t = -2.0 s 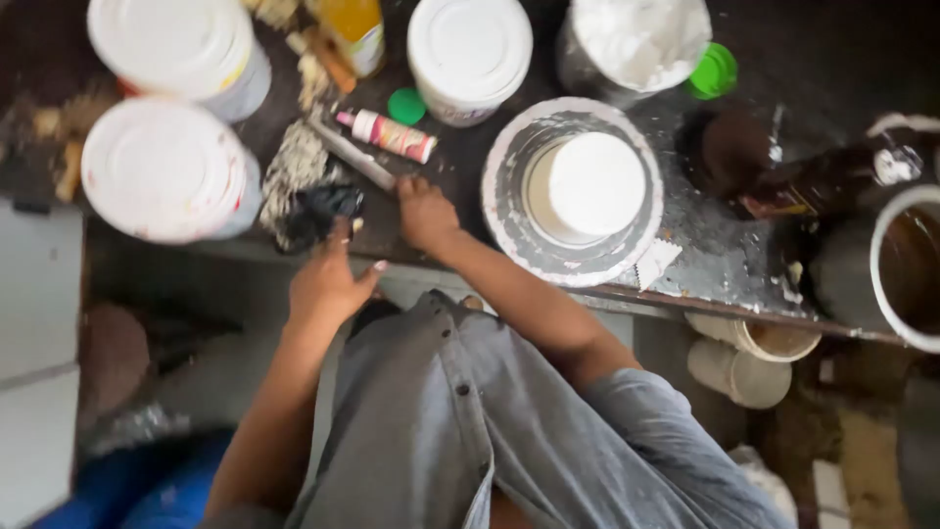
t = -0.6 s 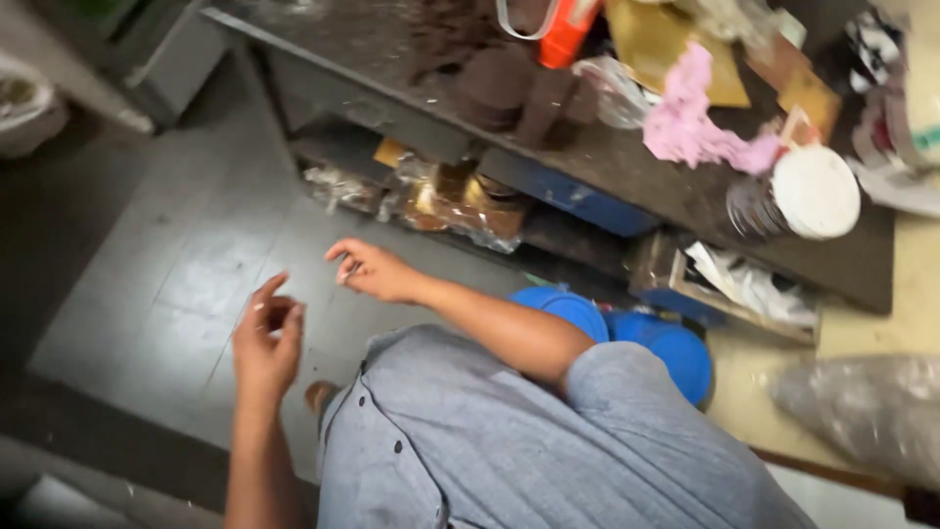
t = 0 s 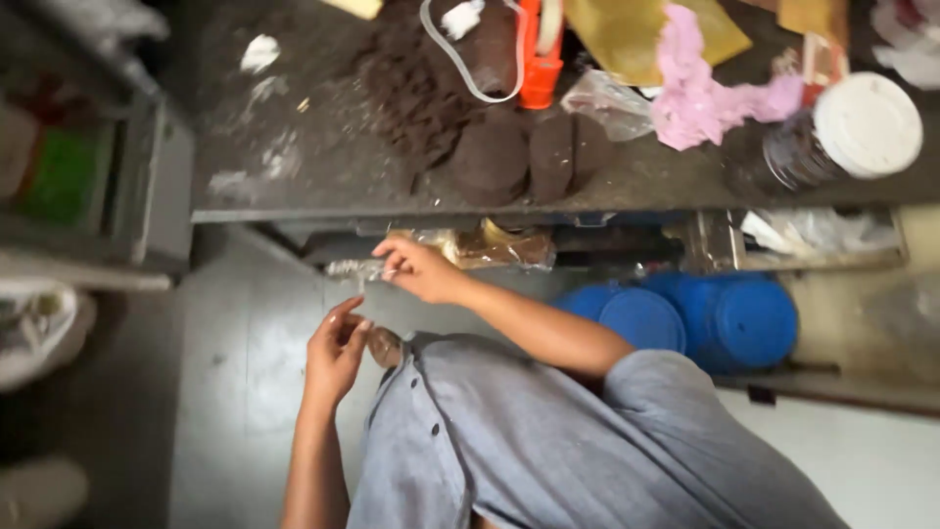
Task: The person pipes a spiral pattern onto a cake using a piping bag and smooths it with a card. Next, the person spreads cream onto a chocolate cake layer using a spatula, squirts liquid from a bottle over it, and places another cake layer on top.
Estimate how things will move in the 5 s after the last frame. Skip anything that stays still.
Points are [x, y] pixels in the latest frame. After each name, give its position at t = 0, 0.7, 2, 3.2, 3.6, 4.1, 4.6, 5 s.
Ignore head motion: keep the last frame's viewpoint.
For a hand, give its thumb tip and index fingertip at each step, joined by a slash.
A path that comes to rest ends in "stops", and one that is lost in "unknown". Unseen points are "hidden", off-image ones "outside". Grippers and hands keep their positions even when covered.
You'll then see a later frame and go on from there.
clear piping bag of dark chocolate: [608, 103] [589, 112] [180, 432] outside outside outside outside outside
left hand: [366, 323]/[360, 300] [454, 195]/[460, 177] [210, 508]/[165, 484] outside outside outside outside outside
right hand: [388, 276]/[373, 252] [596, 125]/[618, 119] [244, 424]/[221, 481] outside outside outside outside outside

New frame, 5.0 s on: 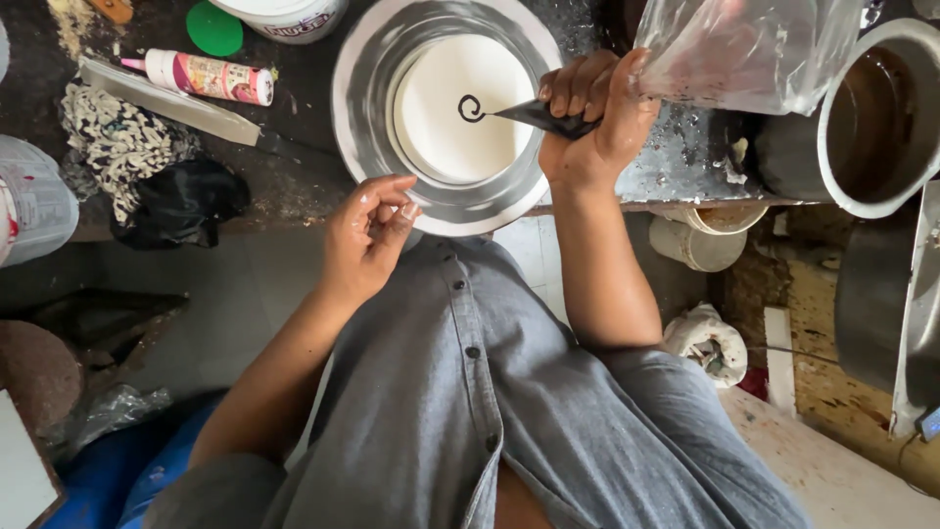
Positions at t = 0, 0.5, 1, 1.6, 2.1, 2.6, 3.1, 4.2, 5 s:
clear piping bag of dark chocolate: [652, 82] [650, 86] [661, 94] [659, 98] [665, 103] [668, 108] stops
left hand: [414, 208]/[411, 182] [460, 229]/[465, 187] [563, 246]/[541, 139] [569, 246]/[549, 142] [571, 248]/[555, 146] [575, 252]/[557, 152] [577, 251]/[560, 151] [580, 250]/[563, 153] [581, 250]/[566, 155]
right hand: [641, 65]/[605, 108] [643, 71]/[605, 112] [655, 76]/[614, 122] [655, 76]/[613, 126] [659, 83]/[616, 132] [664, 89]/[620, 137] [663, 91]/[620, 132] [663, 84]/[623, 129] [665, 85]/[627, 130]

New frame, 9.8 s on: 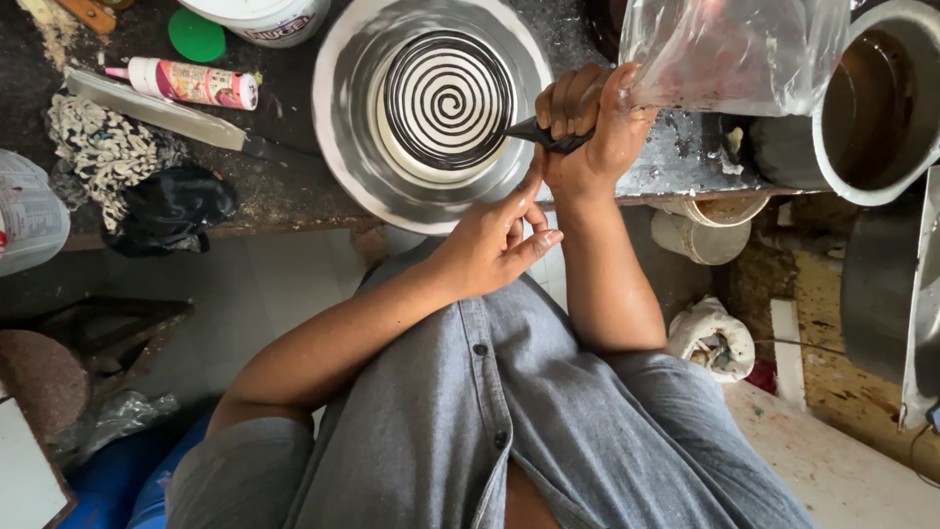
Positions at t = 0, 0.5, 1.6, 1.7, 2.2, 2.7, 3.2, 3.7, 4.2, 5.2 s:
clear piping bag of dark chocolate: [637, 94] [641, 96] [636, 89] [634, 89] [635, 90] [635, 90] [634, 86] stops
left hand: [557, 243]/[540, 149] [557, 243]/[542, 150] [556, 235]/[539, 143] [555, 236]/[538, 144] [554, 237]/[537, 145] [554, 235]/[535, 144] [550, 232]/[537, 142] stops

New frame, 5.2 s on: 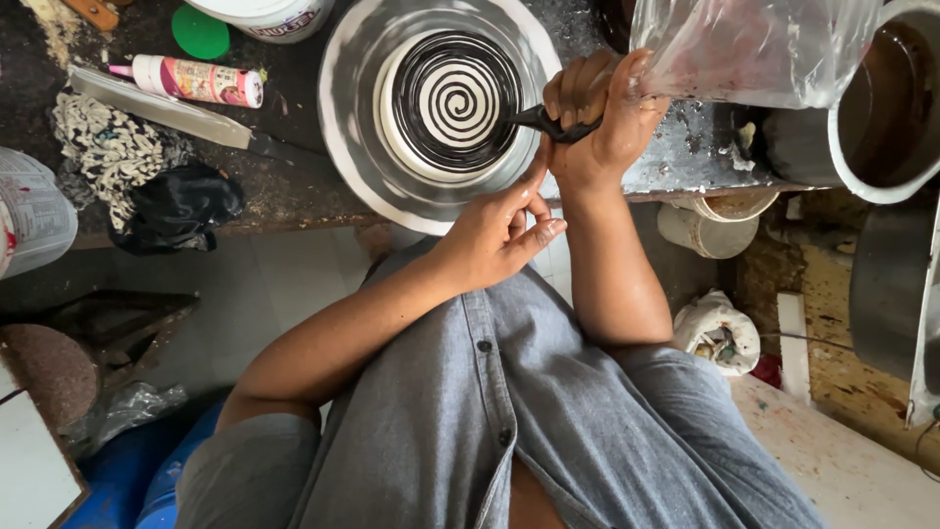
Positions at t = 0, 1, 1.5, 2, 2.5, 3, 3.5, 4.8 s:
clear piping bag of dark chocolate: [649, 81] [646, 71] [643, 65] [641, 61] [640, 59] [638, 54] [633, 50] [619, 37]
left hand: [560, 231]/[545, 138] [560, 225]/[543, 130] [559, 221]/[541, 124] [558, 219]/[539, 124] [557, 216]/[536, 120] [557, 214]/[535, 116] [555, 211]/[530, 114] [547, 204]/[518, 107]
right hand: [646, 60]/[604, 110] [638, 48]/[603, 100] [632, 42]/[602, 96] [632, 37]/[600, 86] [632, 33]/[598, 90] [628, 26]/[601, 79] [622, 23]/[594, 82] [608, 11]/[582, 64]

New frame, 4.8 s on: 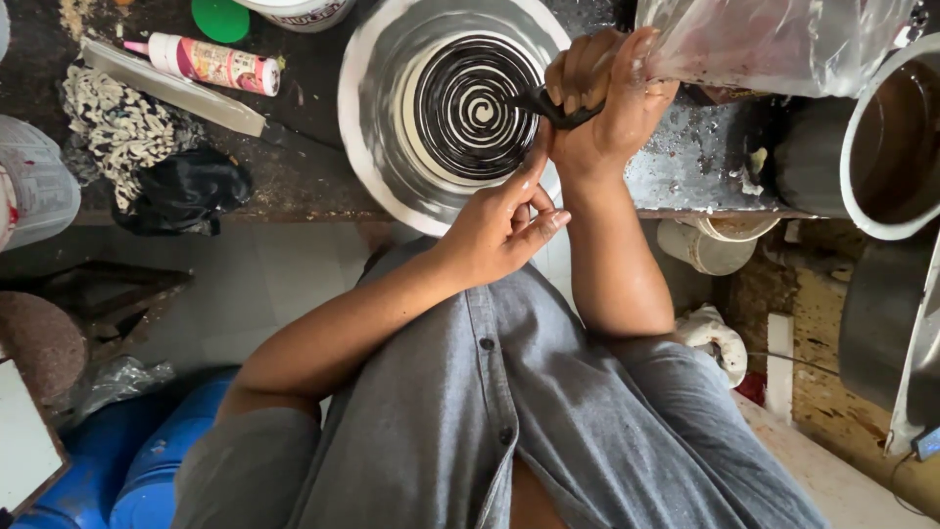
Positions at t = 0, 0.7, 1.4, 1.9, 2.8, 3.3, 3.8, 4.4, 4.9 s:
clear piping bag of dark chocolate: [654, 63] [644, 65] [651, 64] [287, 228] outside outside outside outside hidden
left hand: [564, 222]/[543, 123] [557, 225]/[533, 126] [548, 226]/[531, 132] [222, 161]/[225, 115] [208, 287]/[126, 255] [207, 365]/[99, 339] [45, 481]/[69, 441] outside outside
right hand: [646, 37]/[612, 86] [630, 42]/[601, 88] [645, 42]/[602, 79] [321, 293]/[280, 243] [218, 214]/[146, 157] [161, 138]/[85, 50] outside outside outside

